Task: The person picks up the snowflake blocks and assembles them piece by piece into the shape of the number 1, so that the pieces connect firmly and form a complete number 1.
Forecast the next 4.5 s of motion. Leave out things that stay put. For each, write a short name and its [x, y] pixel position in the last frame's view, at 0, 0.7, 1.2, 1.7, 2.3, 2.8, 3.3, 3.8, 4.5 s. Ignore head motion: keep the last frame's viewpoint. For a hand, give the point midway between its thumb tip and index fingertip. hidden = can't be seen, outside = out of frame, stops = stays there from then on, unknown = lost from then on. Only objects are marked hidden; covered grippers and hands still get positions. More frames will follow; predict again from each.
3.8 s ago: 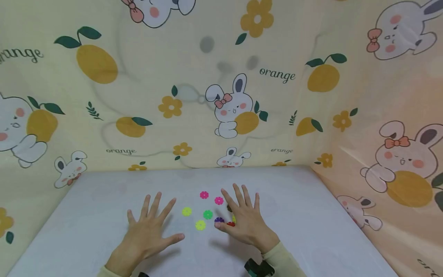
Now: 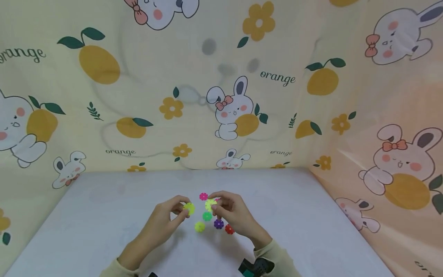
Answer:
yellow snowflake block: [189, 209] [193, 211] [196, 214] [196, 215] [195, 214] [191, 218] [187, 216] [184, 211] [184, 212]
yellow snowflake block: [210, 205] [204, 209] [205, 212] [205, 214] [202, 214] [200, 216] [197, 215] [193, 211] [192, 213]
left hand: [195, 208] [198, 209] [201, 213] [202, 214] [202, 215] [206, 217] [204, 216] [201, 212] [201, 214]
right hand: [213, 202] [208, 206] [208, 209] [207, 212] [206, 212] [206, 213] [210, 209] [231, 199] [235, 212]

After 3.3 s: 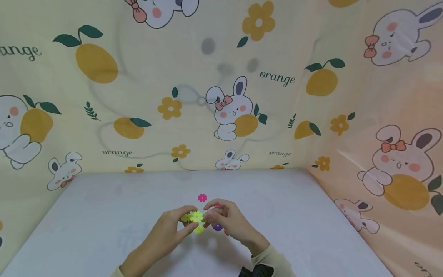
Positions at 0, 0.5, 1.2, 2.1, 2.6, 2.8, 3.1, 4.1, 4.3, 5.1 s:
brown snowflake block: hidden [229, 210] [230, 211] [218, 205] [211, 207] [208, 210] [206, 211] stops
left hand: [203, 218] [201, 214] [200, 216] [199, 214] [200, 213] [201, 215] [202, 215] [205, 218] [204, 218] [203, 208]
right hand: [210, 211] [231, 200] [234, 213] [222, 206] [213, 207] [210, 210] stops

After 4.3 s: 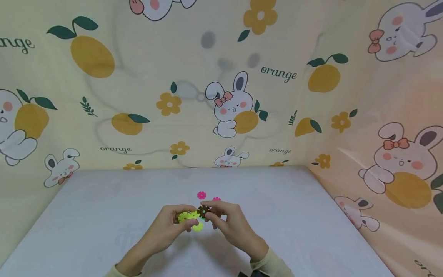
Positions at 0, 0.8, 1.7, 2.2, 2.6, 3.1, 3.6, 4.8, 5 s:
yellow snowflake block: [193, 215] [196, 212] [190, 213] [189, 215] [189, 215] [185, 213] stops
brown snowflake block: [204, 211] [203, 209] [200, 212] [199, 214] [198, 215] [195, 212] stops
purple snowflake block: [217, 224] [217, 224] [217, 224] [217, 224] [217, 224] [217, 224] [217, 224] [218, 207] [218, 204]
left hand: [204, 216] [202, 206] [203, 211] [206, 214] [206, 215] [202, 211] stops
right hand: [205, 211] [207, 207] [206, 209] [204, 212] [204, 212] [215, 201] [220, 212] [220, 210] [219, 205]

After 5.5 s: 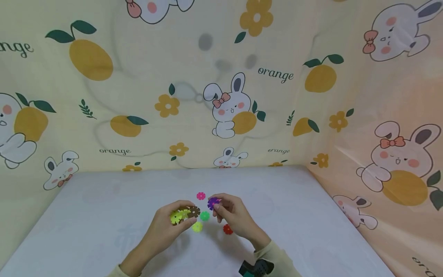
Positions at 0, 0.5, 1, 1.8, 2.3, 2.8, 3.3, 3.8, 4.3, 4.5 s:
purple snowflake block: [214, 204] [210, 206] [207, 209] [204, 211] [203, 213] [202, 214] [201, 214] [203, 213] stops
right hand: [214, 203] [211, 205] [209, 209] [206, 212] [205, 213] [204, 212] [203, 212] [204, 209] stops

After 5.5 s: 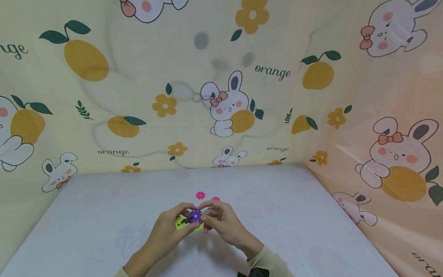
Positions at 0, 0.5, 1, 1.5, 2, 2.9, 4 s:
red snowflake block: hidden [228, 228] [228, 228] [228, 227] [225, 212] [210, 209] [204, 213]
right hand: [203, 213] [215, 209] [228, 225] [231, 226] [228, 212] [212, 210] [205, 213]

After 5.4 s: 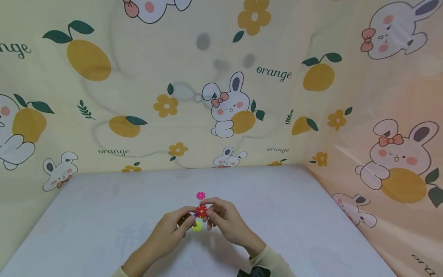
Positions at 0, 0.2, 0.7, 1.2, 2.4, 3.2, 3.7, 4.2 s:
purple snowflake block: [195, 215] [194, 216] [190, 219] [188, 220] [186, 220] [185, 218] stops
red snowflake block: [201, 211] [201, 211] [199, 214] [197, 217] [195, 216] stops
yellow snowflake block: [197, 226] [197, 226] [197, 226] [197, 226] [197, 226] [197, 226] [199, 227] [205, 209]
right hand: [205, 208] [205, 209] [206, 213] [205, 214] [209, 213] [203, 225] [204, 225] [209, 206]

